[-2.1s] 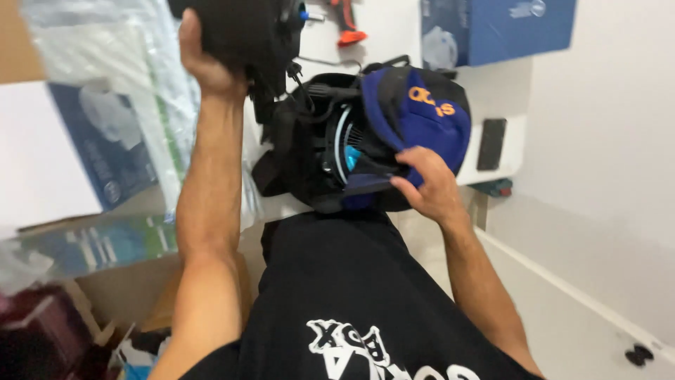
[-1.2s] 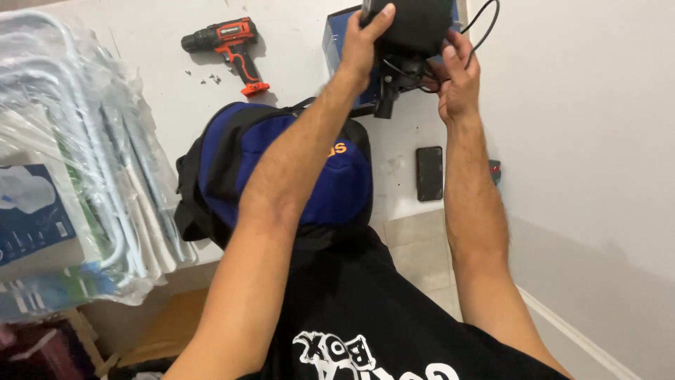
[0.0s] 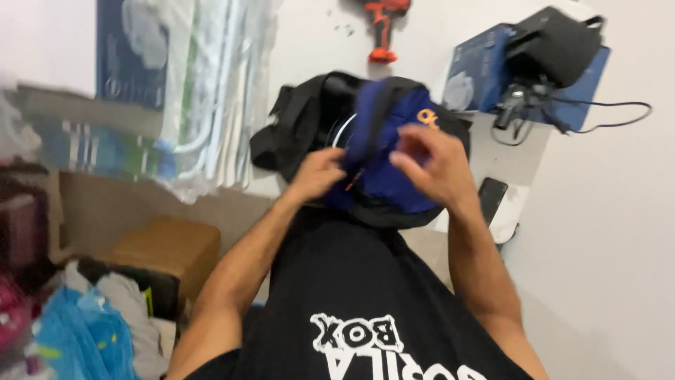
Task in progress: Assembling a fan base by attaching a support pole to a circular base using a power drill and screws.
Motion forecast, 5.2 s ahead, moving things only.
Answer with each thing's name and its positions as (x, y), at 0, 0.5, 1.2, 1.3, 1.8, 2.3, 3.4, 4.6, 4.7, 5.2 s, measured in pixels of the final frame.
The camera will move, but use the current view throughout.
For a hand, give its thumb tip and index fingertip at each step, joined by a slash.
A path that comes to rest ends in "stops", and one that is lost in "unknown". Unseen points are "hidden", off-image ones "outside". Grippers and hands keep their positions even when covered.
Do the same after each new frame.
blue and black Adidas backpack: (374, 150) (338, 138) (379, 157) (378, 158) (377, 158) (368, 158) (361, 170) stops
orange and black cordless drill: (384, 17) (384, 17) hidden hidden hidden hidden (385, 9) (403, 228) (412, 236) (400, 208)
black and orange drill battery: hidden hidden hidden hidden hidden hidden (263, 201) (321, 168) (322, 174) (327, 172)
left hand: (346, 176)/(347, 159) (374, 247)/(404, 218) (341, 202)/(340, 195) (341, 200)/(339, 191) (334, 218)/(331, 218) (340, 198)/(344, 172) (249, 197)/(262, 168) (289, 138)/(312, 155) (294, 146)/(311, 153) (328, 222)/(329, 159)
right hand: (391, 155)/(401, 130) (381, 188)/(415, 128) (450, 191)/(488, 160) (446, 190)/(483, 158) (462, 201)/(482, 168) (416, 194)/(425, 161) (375, 39)/(384, 37) (382, 233)/(378, 220) (389, 236)/(388, 221) (367, 205)/(371, 200)

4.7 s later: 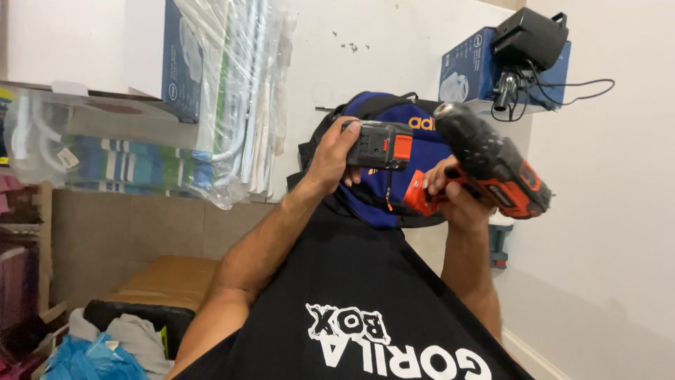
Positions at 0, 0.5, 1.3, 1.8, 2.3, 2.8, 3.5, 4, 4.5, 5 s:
orange and black cordless drill: (487, 167) (465, 153) (502, 183) (516, 199) (529, 192) (542, 168) (533, 176) (500, 217) (469, 220) (475, 192)
black and orange drill battery: (380, 146) (387, 140) (383, 141) (375, 144) (383, 149) (382, 146) (388, 151) (401, 179) (413, 227) (408, 215)
left hand: (355, 122)/(366, 130) (392, 185)/(386, 130) (364, 138)/(377, 104) (349, 131)/(373, 95) (366, 134)/(390, 104) (369, 134)/(384, 99) (376, 145)/(396, 109) (360, 116)/(374, 73) (319, 115)/(318, 113) (327, 110)/(326, 109)
right hand: (452, 187)/(446, 177) (423, 167)/(424, 165) (444, 191)/(468, 147) (457, 205)/(474, 162) (469, 207)/(485, 162) (474, 185)/(494, 153) (470, 192)/(488, 158) (459, 221)/(460, 209) (423, 226)/(418, 217) (435, 210)/(435, 187)

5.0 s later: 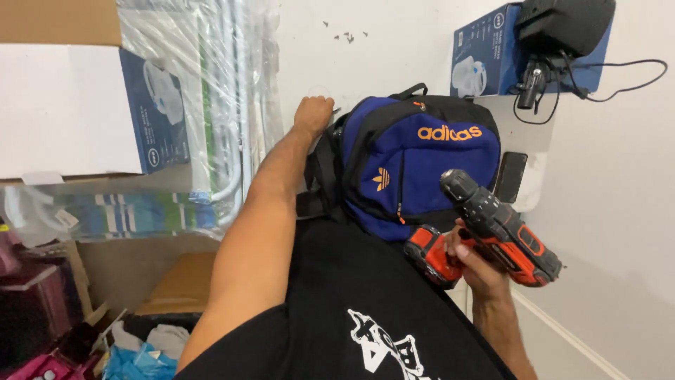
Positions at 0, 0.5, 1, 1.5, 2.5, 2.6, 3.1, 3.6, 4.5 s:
orange and black cordless drill: (501, 232) (460, 220) (454, 233) (403, 237) (412, 244) (412, 245) (412, 242) (412, 245) (409, 238)
black and orange drill battery: (427, 256) (404, 241) (403, 246) hidden hidden hidden hidden hidden hidden
silver screwdriver bit: (335, 111) (335, 174) (375, 218) (377, 158) (388, 164) (388, 164) (391, 162) (390, 166) (405, 165)
left hand: (328, 109)/(328, 107) (351, 161)/(345, 144) (389, 197)/(383, 183) (382, 168)/(393, 175) (392, 177)/(406, 185) (392, 177)/(406, 186) (393, 178)/(408, 185) (391, 177)/(407, 185) (409, 207)/(425, 204)
right hand: (457, 252)/(455, 223) (415, 234)/(419, 231) (415, 243)/(420, 241) (379, 227)/(398, 212) (387, 224)/(405, 219) (387, 225)/(405, 219) (386, 224)/(407, 214) (383, 234)/(405, 214) (383, 259)/(402, 218)

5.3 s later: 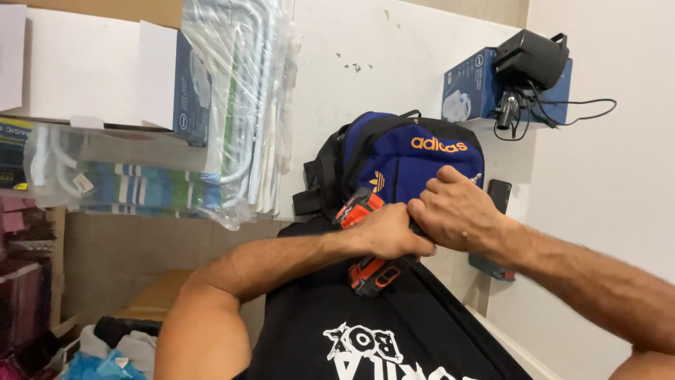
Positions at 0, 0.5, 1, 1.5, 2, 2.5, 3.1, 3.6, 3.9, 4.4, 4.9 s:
orange and black cordless drill: (390, 253) (384, 257) (390, 258) (394, 250) (391, 200) (400, 182) outside (325, 9) (344, 5) hidden hidden
black and orange drill battery: (356, 207) (399, 203) hidden hidden hidden hidden (368, 35) (327, 22) hidden hidden hidden
silver screwdriver bit: (477, 178) (486, 185) (497, 193) (484, 166) (377, 109) (356, 100) (326, 65) (306, 41) (295, 29) (294, 25) hidden
left hand: (434, 255)/(413, 248) (419, 278)/(434, 275) (423, 269)/(418, 271) (430, 254)/(424, 251) (394, 174)/(418, 161) (403, 170)/(433, 159) (371, 26)/outside (339, 10)/outside (355, 37)/(350, 5) (402, 187)/(399, 189) (374, 202)/(361, 182)
right hand: (418, 210)/(431, 213) (413, 247)/(408, 222) (420, 223)/(425, 218) (420, 193)/(419, 197) (387, 204)/(392, 187) (386, 197)/(390, 180) (451, 171)/(468, 146) (444, 209)/(457, 189) (439, 210)/(451, 187) (387, 197)/(405, 177) (468, 182)/(491, 169)

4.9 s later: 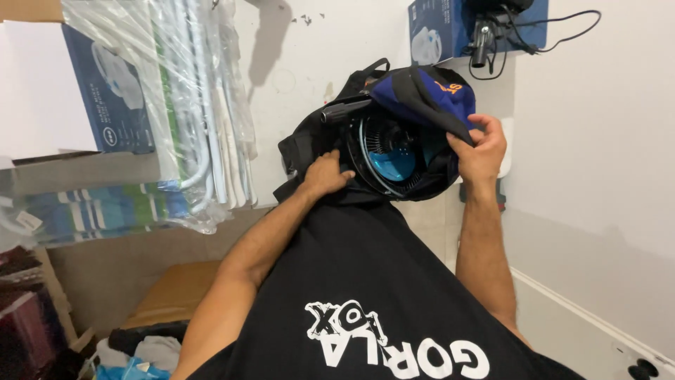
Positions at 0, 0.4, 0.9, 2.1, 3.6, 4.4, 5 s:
blue and black Adidas backpack: (385, 132) (387, 134) (385, 128) (366, 136) (380, 133) (369, 133) (369, 133)
black support pole with collar: (350, 109) (355, 114) hidden hidden (328, 136) (267, 102) (251, 91)
round fan cage with blue blades: (388, 151) (388, 151) (384, 153) (336, 144) (361, 152) stops
left hand: (355, 172)/(338, 153) (351, 126)/(337, 119) (378, 156)/(361, 147) (356, 181)/(348, 173) (305, 162)/(311, 138) (254, 172)/(245, 151) (265, 152)/(247, 142)
right hand: (448, 138)/(471, 120) (435, 142)/(455, 121) (430, 140)/(446, 120) (373, 180)/(364, 178) (382, 127)/(397, 129) (385, 151)/(390, 118) (385, 142)/(395, 111)

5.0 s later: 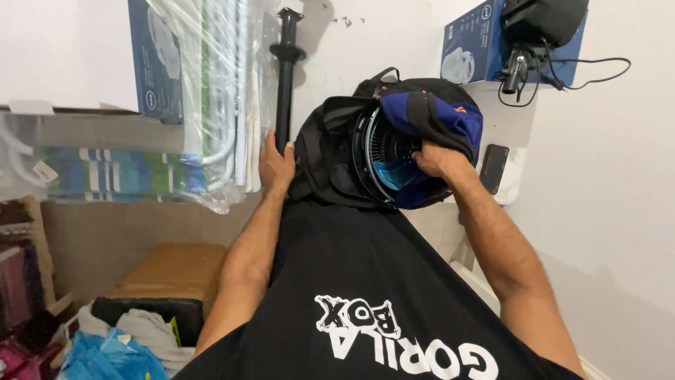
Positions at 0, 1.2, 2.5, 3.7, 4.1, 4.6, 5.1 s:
blue and black Adidas backpack: (392, 142) (402, 139) (370, 166) (433, 177) (422, 191) (433, 195) (437, 214)
black support pole with collar: (286, 82) (305, 80) stops
round fan cage with blue blades: (388, 156) (385, 159) hidden (376, 179) (333, 171) (356, 146) (359, 165)
left hand: (289, 144)/(272, 132) (374, 138)/(354, 132) (348, 173)/(338, 162) (301, 179)/(292, 160) (256, 190)/(253, 169) (265, 173)/(263, 158) (256, 193)/(250, 174)
right hand: (410, 152)/(423, 124) (405, 192)/(407, 154) (444, 135)/(444, 137) (492, 205)/(487, 212) (478, 227)/(476, 232) (438, 187)/(474, 161) (472, 240)/(471, 226)

